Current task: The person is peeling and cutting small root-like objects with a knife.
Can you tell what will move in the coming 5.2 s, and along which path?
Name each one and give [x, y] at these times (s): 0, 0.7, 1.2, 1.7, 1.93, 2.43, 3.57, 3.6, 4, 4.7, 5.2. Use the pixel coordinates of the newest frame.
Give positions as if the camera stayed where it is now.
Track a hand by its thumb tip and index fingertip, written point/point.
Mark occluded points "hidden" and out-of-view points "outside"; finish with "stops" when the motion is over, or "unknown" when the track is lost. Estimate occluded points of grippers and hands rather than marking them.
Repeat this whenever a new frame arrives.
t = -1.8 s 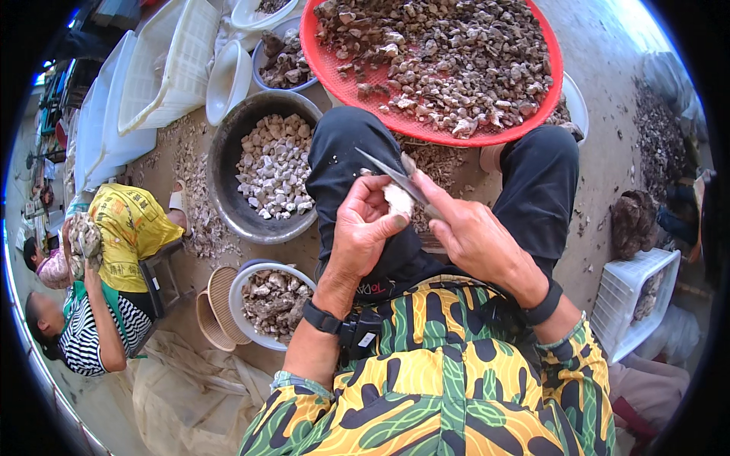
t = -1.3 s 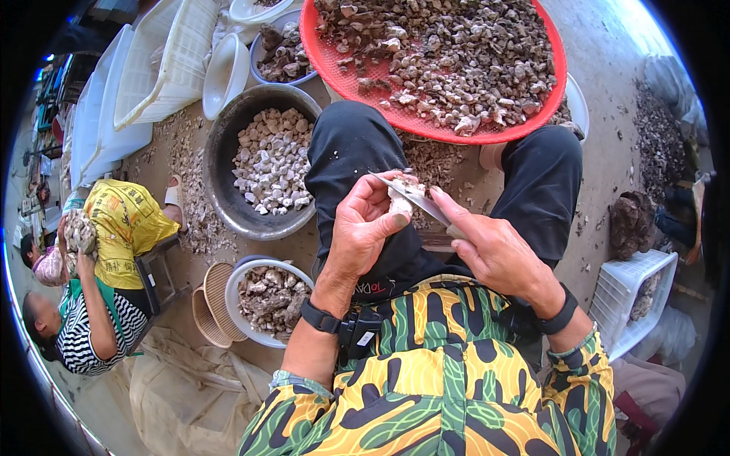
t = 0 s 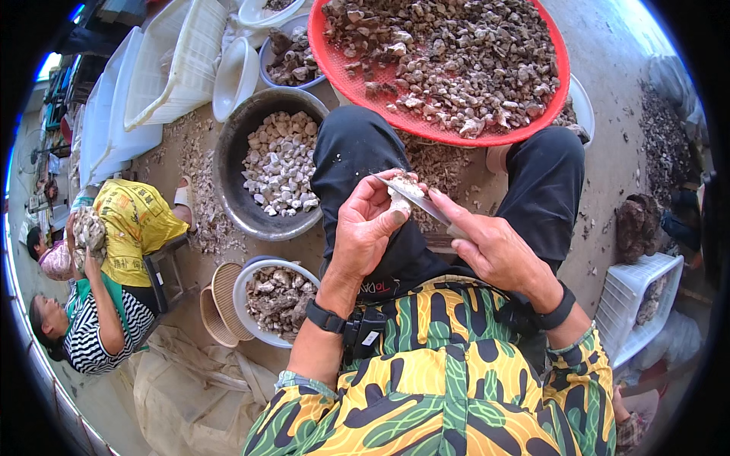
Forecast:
pointed paring knife: [445, 221] [448, 223] [454, 233] [438, 212] [452, 201] [441, 215] [444, 210] [447, 210] [459, 238] [446, 230] [465, 244]
left hand: [406, 211]/[398, 173] [396, 210]/[394, 170] [407, 212]/[389, 171] [410, 208]/[388, 173] [401, 210]/[387, 172] [390, 212]/[388, 172] [417, 216]/[394, 179] stops
right hand: [454, 238]/[440, 180] [463, 244]/[443, 188] [466, 255]/[445, 198] [450, 234]/[440, 177] [463, 230]/[454, 168] [450, 239]/[435, 179] [458, 241]/[442, 186] [460, 237]/[445, 183] [472, 262]/[449, 206] [458, 257]/[441, 204] [484, 253]/[454, 216]

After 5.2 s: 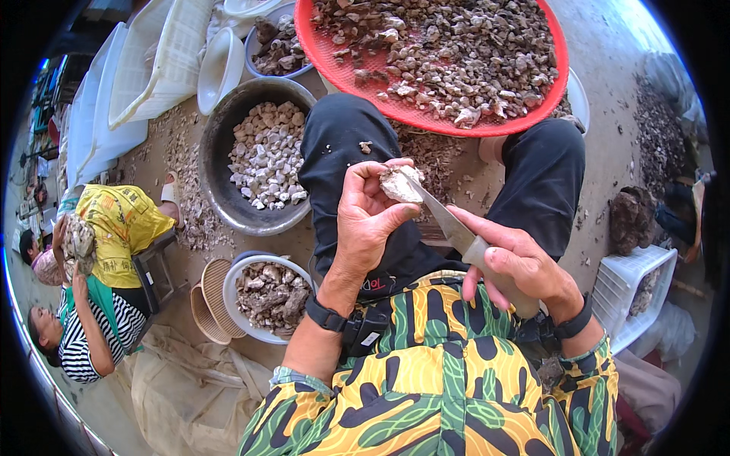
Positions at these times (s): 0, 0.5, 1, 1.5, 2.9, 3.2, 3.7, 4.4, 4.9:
pointed paring knife: [464, 241] [467, 246] [466, 240] [475, 246] [473, 241] [472, 218] [476, 211] [466, 229] [448, 211]
left hand: [415, 209]/[385, 168] [416, 212]/[391, 166] [418, 211]/[393, 171] [420, 210]/[393, 170] [423, 204]/[396, 170] [424, 207]/[398, 171] [418, 213]/[400, 168] [394, 203]/[398, 167] [400, 205]/[402, 173]
right hand: [484, 250]/[452, 210] [495, 257]/[459, 217] [487, 265]/[456, 218] [497, 285]/[470, 232] [488, 273]/[468, 221] [493, 262]/[468, 215] [494, 248]/[468, 209] [484, 260]/[461, 220] [471, 243]/[446, 198]

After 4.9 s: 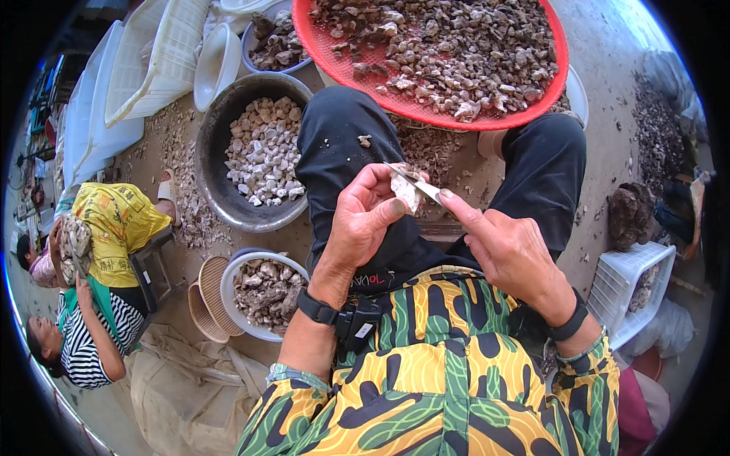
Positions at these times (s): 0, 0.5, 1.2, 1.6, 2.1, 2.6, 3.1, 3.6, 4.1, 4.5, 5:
pointed paring knife: [451, 205] [462, 213] [466, 223] [462, 218] [477, 183] [469, 162] [466, 162] [463, 161] [459, 150] [474, 156] [479, 168]
whitish partly peeled root piece: [407, 189] [409, 195] [398, 179] [398, 176] [419, 127] [421, 118] [422, 124] [420, 125] [420, 123] [428, 120] [424, 126]
left hand: [402, 199]/[404, 167] [414, 209]/[408, 162] [403, 200]/[389, 163] [402, 194]/[387, 161] [419, 138]/[409, 116] [423, 125]/[415, 109] [420, 132]/[411, 118] [418, 133]/[411, 119] [420, 131]/[412, 118] [431, 135]/[422, 116] [420, 128]/[419, 111]
right hand: [473, 238]/[449, 193] [482, 244]/[460, 201] [485, 252]/[462, 212] [482, 249]/[460, 206] [484, 215]/[472, 163] [480, 191]/[465, 141] [477, 196]/[459, 145] [471, 187]/[452, 139] [464, 170]/[446, 127] [480, 171]/[461, 131] [492, 199]/[478, 145]

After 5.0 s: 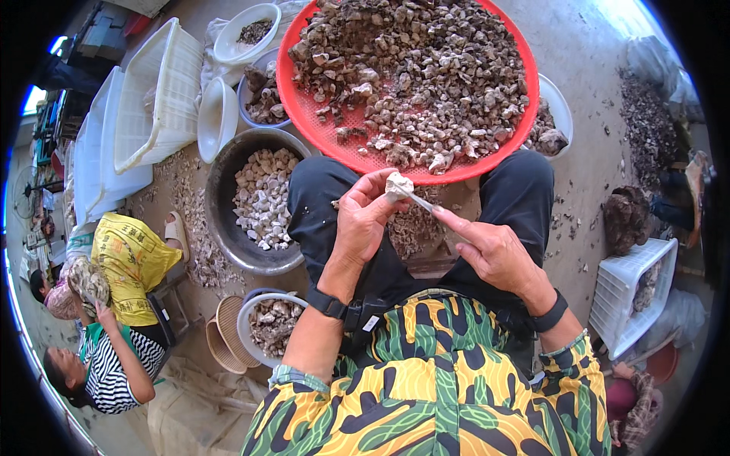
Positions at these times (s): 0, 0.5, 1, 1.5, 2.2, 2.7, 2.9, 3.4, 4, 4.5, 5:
pointed paring knife: [446, 222] [439, 269] [433, 277] [434, 276] [424, 261] [428, 273] [428, 271] [423, 262] [434, 265] [440, 253] [444, 281]
whitish partly peeled root piece: [398, 187] [381, 231] [376, 244] [380, 242] [386, 236] [383, 237] [383, 237] [387, 235] [388, 238] stops
left hand: [393, 191]/[394, 172] [373, 242]/[382, 214] [366, 256]/[380, 223] [366, 254]/[381, 222] [381, 246]/[387, 220] [378, 247]/[381, 223] [379, 251]/[381, 225] [386, 246]/[385, 224] [394, 251]/[389, 227] [388, 252]/[387, 229] [380, 251]/[389, 226]
right hand: [461, 246]/[442, 204] [457, 288]/[426, 249] [446, 287]/[418, 253] [451, 281]/[420, 250] [443, 288]/[412, 247] [446, 295]/[417, 261] [446, 295]/[416, 260] [435, 282]/[410, 246] [450, 291]/[426, 255] [457, 278]/[434, 241] [460, 294]/[436, 259]

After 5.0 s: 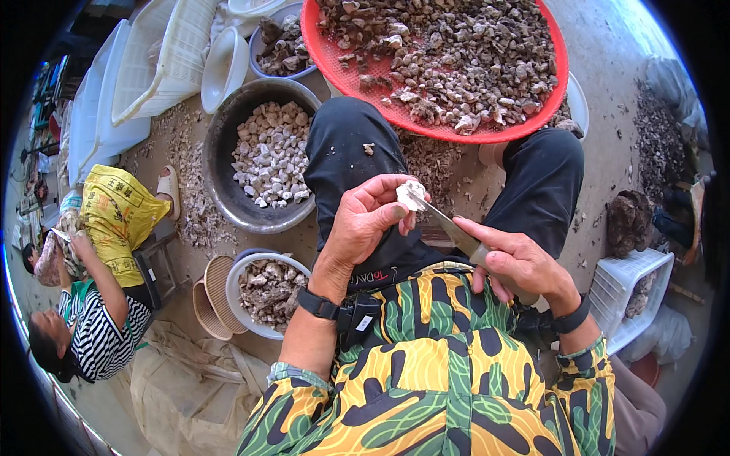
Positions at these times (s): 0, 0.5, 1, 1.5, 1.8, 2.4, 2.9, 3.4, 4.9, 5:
pointed paring knife: [469, 245] [460, 232] [470, 235] [460, 226] [465, 214] [472, 223] [465, 223] [458, 218] [466, 223] [465, 225]
right hand: [486, 260]/[460, 221] [475, 261]/[447, 216] [484, 266]/[462, 220] [475, 260]/[456, 213] [480, 252]/[464, 203] [485, 250]/[467, 202] [478, 251]/[458, 209] [476, 243]/[456, 201] stops

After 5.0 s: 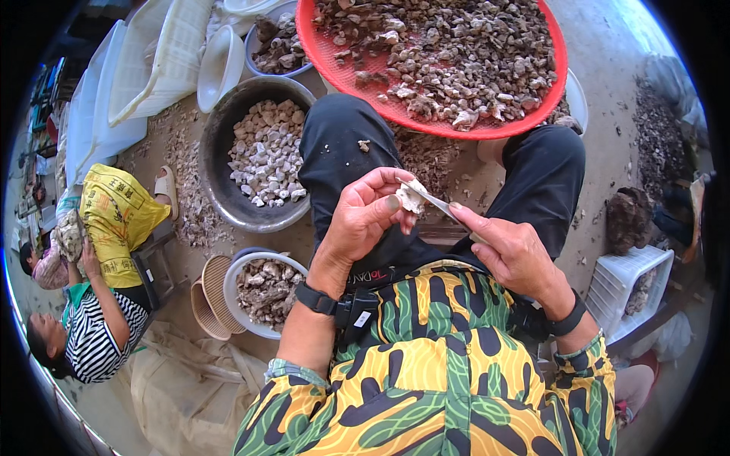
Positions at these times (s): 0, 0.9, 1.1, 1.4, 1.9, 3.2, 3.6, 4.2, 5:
pointed paring knife: [464, 222] [480, 225] [477, 223] [470, 219] [469, 222] [503, 203] [569, 176] [549, 149] [566, 161]
whitish partly peeled root piece: [411, 197] [411, 196] [410, 194] [411, 193] [410, 200] [369, 192] hidden hidden hidden
left hand: [396, 194]/[410, 175] [396, 197]/[409, 175] [395, 196]/[407, 174] [398, 197]/[406, 174] [392, 194]/[409, 177] [363, 194]/[375, 166] [265, 165]/[257, 143] [413, 120]/[405, 100] [512, 108]/[526, 93]
right hand: [477, 246]/[458, 199] [500, 258]/[480, 214] [495, 256]/[477, 212] [486, 251]/[469, 207] [485, 252]/[467, 207] [513, 234]/[505, 190] [564, 196]/[569, 155] [561, 175]/[561, 140] [574, 165]/[555, 141]

